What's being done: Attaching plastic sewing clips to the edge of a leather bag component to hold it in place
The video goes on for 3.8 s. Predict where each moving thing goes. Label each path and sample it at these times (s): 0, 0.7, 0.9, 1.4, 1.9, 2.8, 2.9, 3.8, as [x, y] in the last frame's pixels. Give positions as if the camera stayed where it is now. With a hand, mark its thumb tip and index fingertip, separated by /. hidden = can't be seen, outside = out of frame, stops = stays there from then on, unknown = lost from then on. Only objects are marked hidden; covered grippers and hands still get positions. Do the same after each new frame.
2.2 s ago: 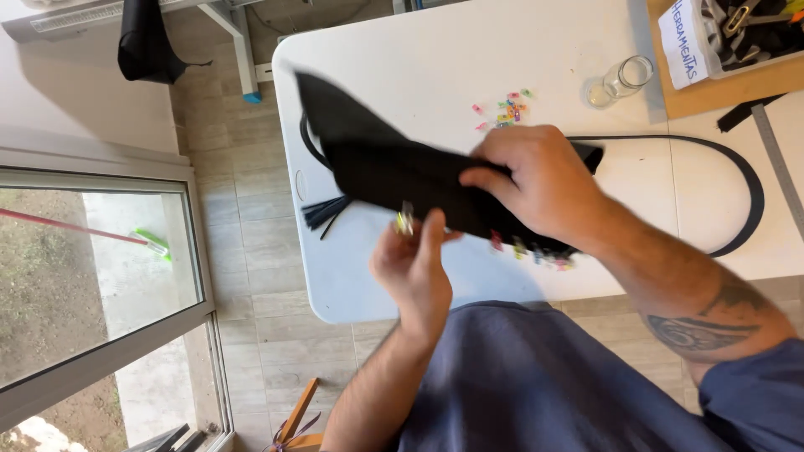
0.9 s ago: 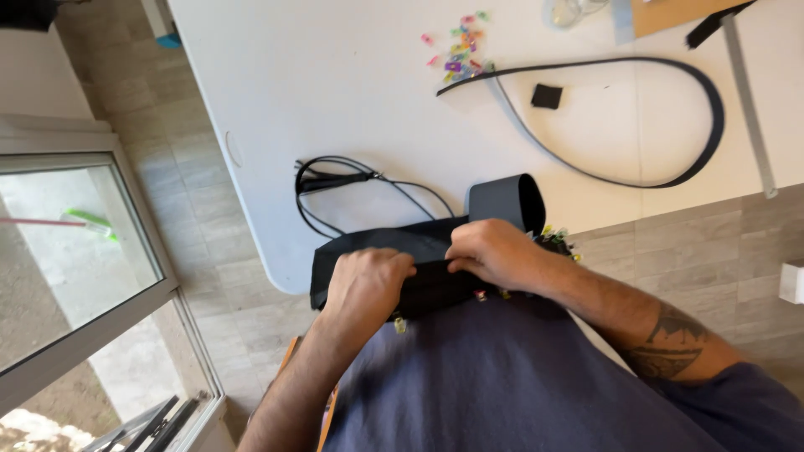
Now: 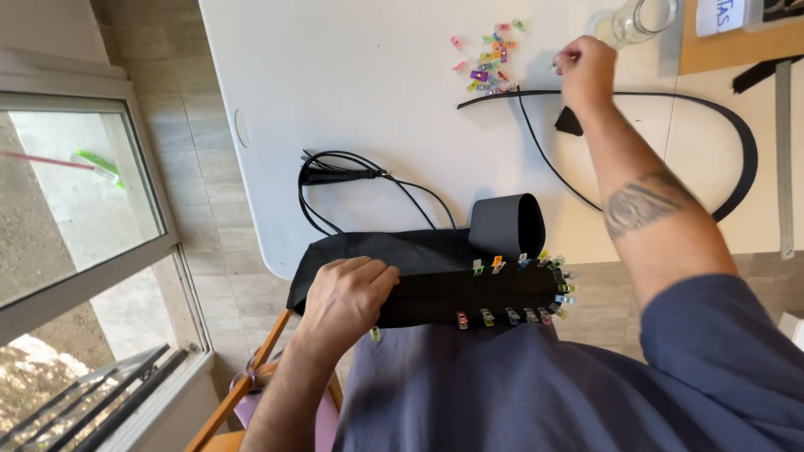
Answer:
black leather bag piece with cord and tassel: [425, 279] [414, 289] [419, 285] [413, 280] [400, 284] [394, 270] [395, 278] [386, 261]
green plastic sewing clip: [562, 60] [444, 274] [442, 278] [439, 270] [438, 258] hidden hidden [423, 271]
green and clear plastic sewing clip: hidden hidden hidden [503, 72] [412, 258] hidden hidden [396, 264]
left hand: [380, 268]/[376, 295] [386, 279]/[380, 288] [386, 281]/[384, 290] [369, 271]/[370, 292] [390, 264]/[383, 276] [324, 249]/[275, 224] [349, 258]/[338, 235] [332, 242]/[330, 249]
right hand: [560, 56]/[558, 60] [439, 267]/[441, 249] [534, 73]/[530, 62] [505, 73]/[503, 68] [401, 284]/[400, 250] [376, 235]/[381, 235] [375, 251]/[381, 247] [499, 48]/[495, 31]

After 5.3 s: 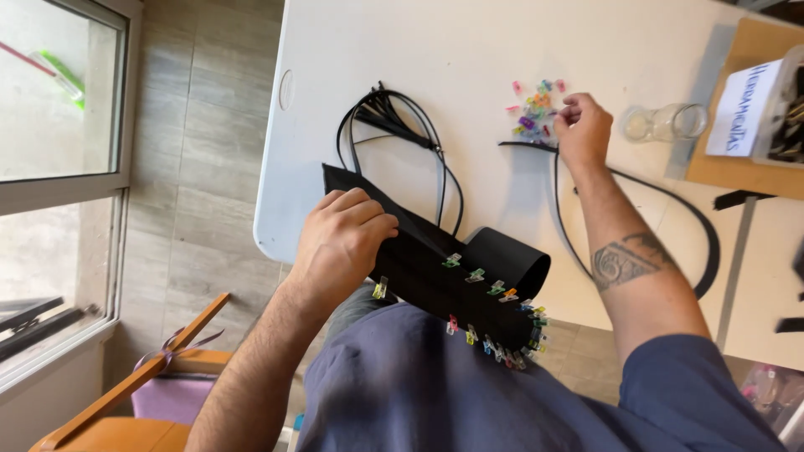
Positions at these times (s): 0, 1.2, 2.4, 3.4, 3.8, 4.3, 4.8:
black leather bag piece with cord and tassel: [433, 270] [434, 279] [437, 274] [430, 234] [416, 229] stops
green plastic sewing clip: [476, 275] [476, 282] [475, 278] [474, 253] [444, 261] stops
green and clear plastic sewing clip: [452, 260] [457, 263] [453, 262] [462, 223] [446, 230] stops
purple plastic sewing clip: [555, 113] [446, 234] [430, 245] [441, 217] [447, 205] [452, 205] [454, 204]
red plastic sewing clip: hidden hidden [546, 110] [454, 155] [451, 164] [448, 176] [455, 179]
left hand: [402, 221]/[390, 229] [413, 215]/[397, 228] [391, 222]/[387, 232] [388, 180]/[364, 153] [383, 142]/[385, 146] [407, 145]/[387, 136] [408, 148]/[394, 144]
right hand: [558, 119]/[564, 103] [445, 234]/[463, 219] [549, 116]/[542, 106] [428, 164]/[438, 153] [417, 147]/[432, 133] [425, 146]/[443, 139] [436, 148]/[449, 141]

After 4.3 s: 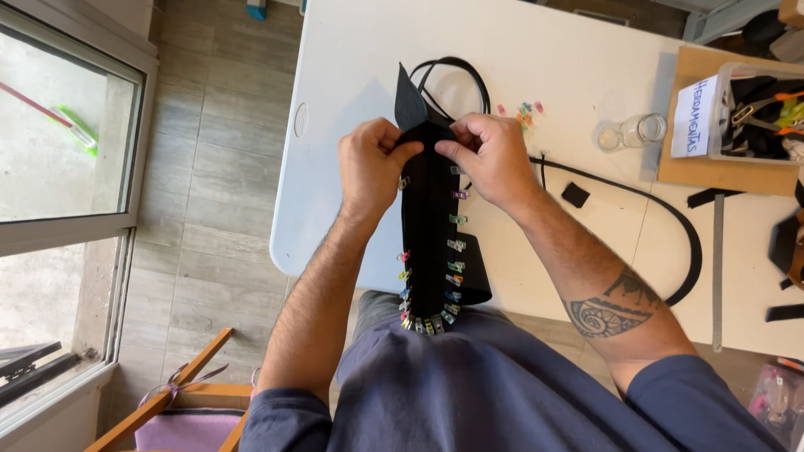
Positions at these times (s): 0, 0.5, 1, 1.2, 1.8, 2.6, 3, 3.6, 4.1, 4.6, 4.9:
black leather bag piece with cord and tassel: [431, 213] [432, 215] [433, 222] [431, 224] [432, 231] [426, 231] [427, 235] [424, 228] [415, 180] [482, 201] [495, 218]
green and clear plastic sewing clip: [459, 218] [460, 220] [459, 226] [458, 229] [457, 236] [452, 234] [453, 236] [451, 233] hidden hidden hidden
purple plastic sewing clip: [461, 195] [462, 195] [463, 202] [461, 207] [460, 215] [453, 211] [456, 215] [452, 212] [465, 190] [483, 158] [490, 169]
red plastic sewing clip: [456, 169] [461, 173] [461, 179] [461, 184] [459, 192] [452, 191] [455, 193] [449, 190] [460, 179] [475, 162] [483, 172]
left hand: [419, 146]/[402, 139] [420, 149]/[408, 146] [423, 158]/[409, 160] [423, 158]/[416, 147] [425, 156]/[420, 160] [431, 145]/[433, 138] [427, 141]/[434, 144] [421, 149]/[426, 144] [406, 148]/[409, 146] [463, 213]/[462, 197] [483, 204]/[476, 193]
right hand: [436, 144]/[450, 138] [443, 148]/[454, 142] [440, 151]/[433, 127] [441, 155]/[433, 131] [432, 168]/[429, 146] [431, 166]/[432, 136] [435, 171]/[431, 140] [429, 165]/[434, 157] [429, 150]/[439, 139] [512, 220]/[509, 182] [507, 199]/[505, 189]

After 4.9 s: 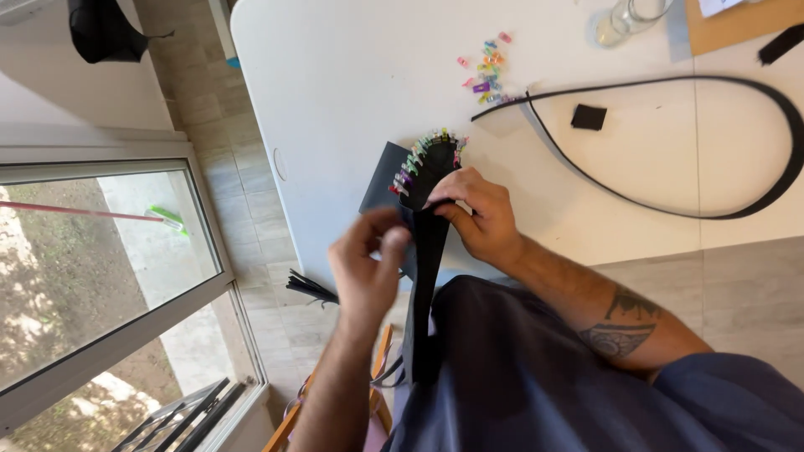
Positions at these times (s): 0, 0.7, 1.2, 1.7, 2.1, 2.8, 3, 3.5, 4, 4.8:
black leather bag piece with cord and tassel: [425, 232] [437, 238] [438, 241] [438, 239] [440, 238] [431, 217] [407, 217] [387, 242] [382, 247] [390, 266]
green plastic sewing clip: hidden hidden hidden hidden hidden [407, 135] [386, 134] [371, 151] [374, 159] [386, 167]
green and clear plastic sewing clip: hidden hidden hidden hidden hidden [401, 147] [377, 148] [361, 167] [365, 173] [375, 180]
purple plastic sewing clip: [400, 185] hidden hidden hidden hidden [395, 160] [370, 163] [351, 184] [352, 186] [362, 192]
left hand: [401, 226]/[397, 213] [450, 243]/[430, 230] [458, 234]/[442, 190] [458, 200]/[443, 190] [446, 187]/[434, 183] [417, 188]/[405, 187] [380, 196]/[367, 192] [336, 208]/[335, 214] [319, 221]/[336, 215] [363, 244]/[363, 220]
right hand: [430, 207]/[425, 197] [446, 207]/[455, 202] [463, 203]/[453, 196] [486, 201]/[495, 199] [476, 191]/[487, 187] [457, 183]/[464, 172] [429, 183]/[437, 172] [387, 194]/[385, 185] [379, 207]/[384, 195] [374, 218]/[370, 215]

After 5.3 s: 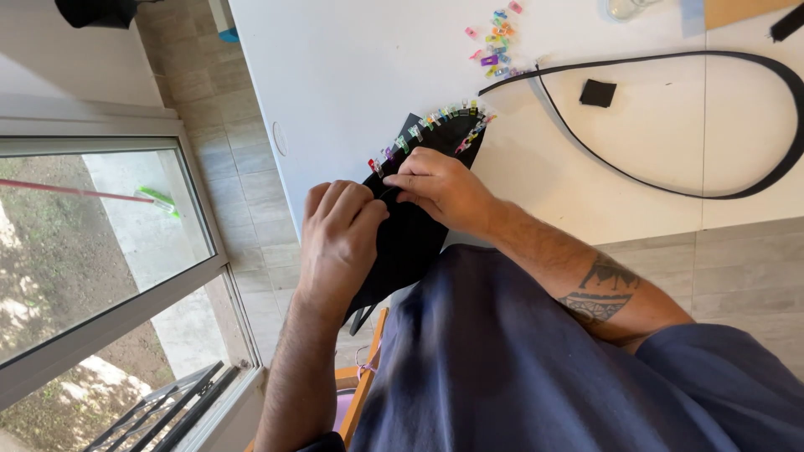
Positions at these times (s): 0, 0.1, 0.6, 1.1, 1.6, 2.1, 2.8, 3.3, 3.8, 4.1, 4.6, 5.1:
black leather bag piece with cord and tassel: [402, 229] [401, 231] [408, 217] [406, 204] [422, 182] [420, 168] [421, 196] [408, 220] [426, 217] [436, 232] [432, 236] [442, 228]
green plastic sewing clip: [415, 132] [414, 133] [421, 128] [412, 122] [415, 118] [410, 111] [413, 122] [411, 140] [424, 133] [432, 143] hidden hidden
green and clear plastic sewing clip: [402, 144] [400, 145] [406, 139] [397, 135] [401, 133] [397, 127] [400, 135] [403, 150] [415, 147] [426, 158] hidden hidden
purple plastic sewing clip: [388, 154] [386, 155] [390, 150] [382, 148] [388, 146] [384, 140] [387, 147] [398, 158] [409, 158] [420, 174] hidden hidden
red plastic sewing clip: [374, 166] [373, 166] [376, 162] [369, 162] [375, 162] [371, 156] [376, 161] [392, 163] [402, 163] hidden hidden hidden
translucent plastic sewing clip: hidden hidden hidden hidden hidden [533, 60] [418, 182] hidden hidden hidden hidden hidden
left hand: [391, 199]/[380, 211] [389, 197]/[378, 212] [387, 189]/[388, 204] [368, 190]/[385, 203] [390, 189]/[394, 196] [391, 185]/[390, 201] [402, 188]/[399, 194] [427, 236]/[413, 195] [444, 275]/[441, 199] [426, 292]/[440, 217] [414, 199]/[457, 174] [403, 208]/[442, 156]
right hand: [391, 194]/[388, 182] [392, 197]/[384, 185] [396, 195]/[393, 191] [406, 184]/[404, 184] [416, 169]/[411, 176] [542, 65]/[527, 60] [413, 181]/[435, 180] [417, 202]/[417, 194] [443, 192]/[442, 185] [449, 216]/[448, 210] [456, 187]/[454, 185] [455, 183]/[451, 183]

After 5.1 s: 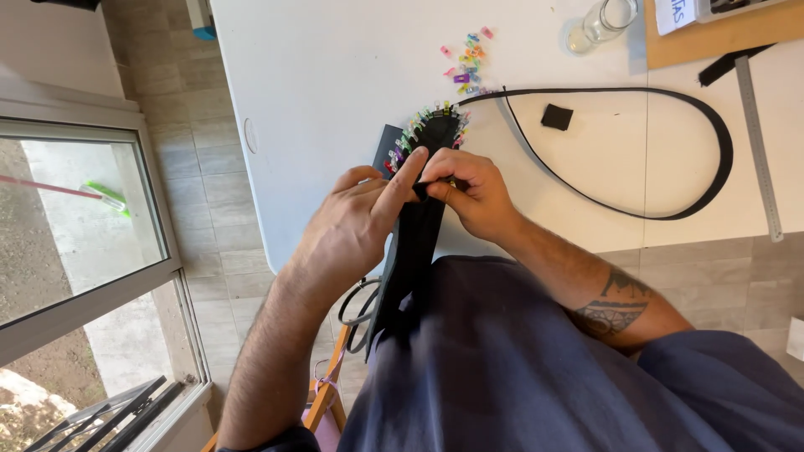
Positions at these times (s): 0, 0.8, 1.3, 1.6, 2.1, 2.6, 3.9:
black leather bag piece with cord and tassel: [415, 226] [450, 215] [454, 206] [464, 188] [382, 197] [389, 171] [415, 220]
green plastic sewing clip: hidden [437, 128] [437, 122] [470, 138] hidden hidden [445, 247]
green and clear plastic sewing clip: hidden [435, 142] [435, 139] [459, 150] hidden hidden [445, 217]
purple plastic sewing clip: hidden [434, 157] [433, 156] [453, 161] hidden hidden hidden
red plastic sewing clip: hidden [431, 172] [441, 166] [447, 163] hidden hidden hidden
translucent plastic sewing clip: hidden hidden hidden hidden [440, 220] [474, 225] [390, 178]
left hand: [377, 205]/[418, 154] [454, 228]/[460, 192] [476, 238]/[453, 218] [445, 237]/[430, 206] [376, 154]/[387, 151] [453, 80]/[457, 63] [386, 135]/[404, 105]
right hand: [428, 184]/[424, 185] [462, 222]/[466, 221] [475, 216]/[482, 219] [460, 223]/[471, 228] [446, 177]/[414, 179] [489, 161]/[522, 118] [414, 149]/[417, 129]

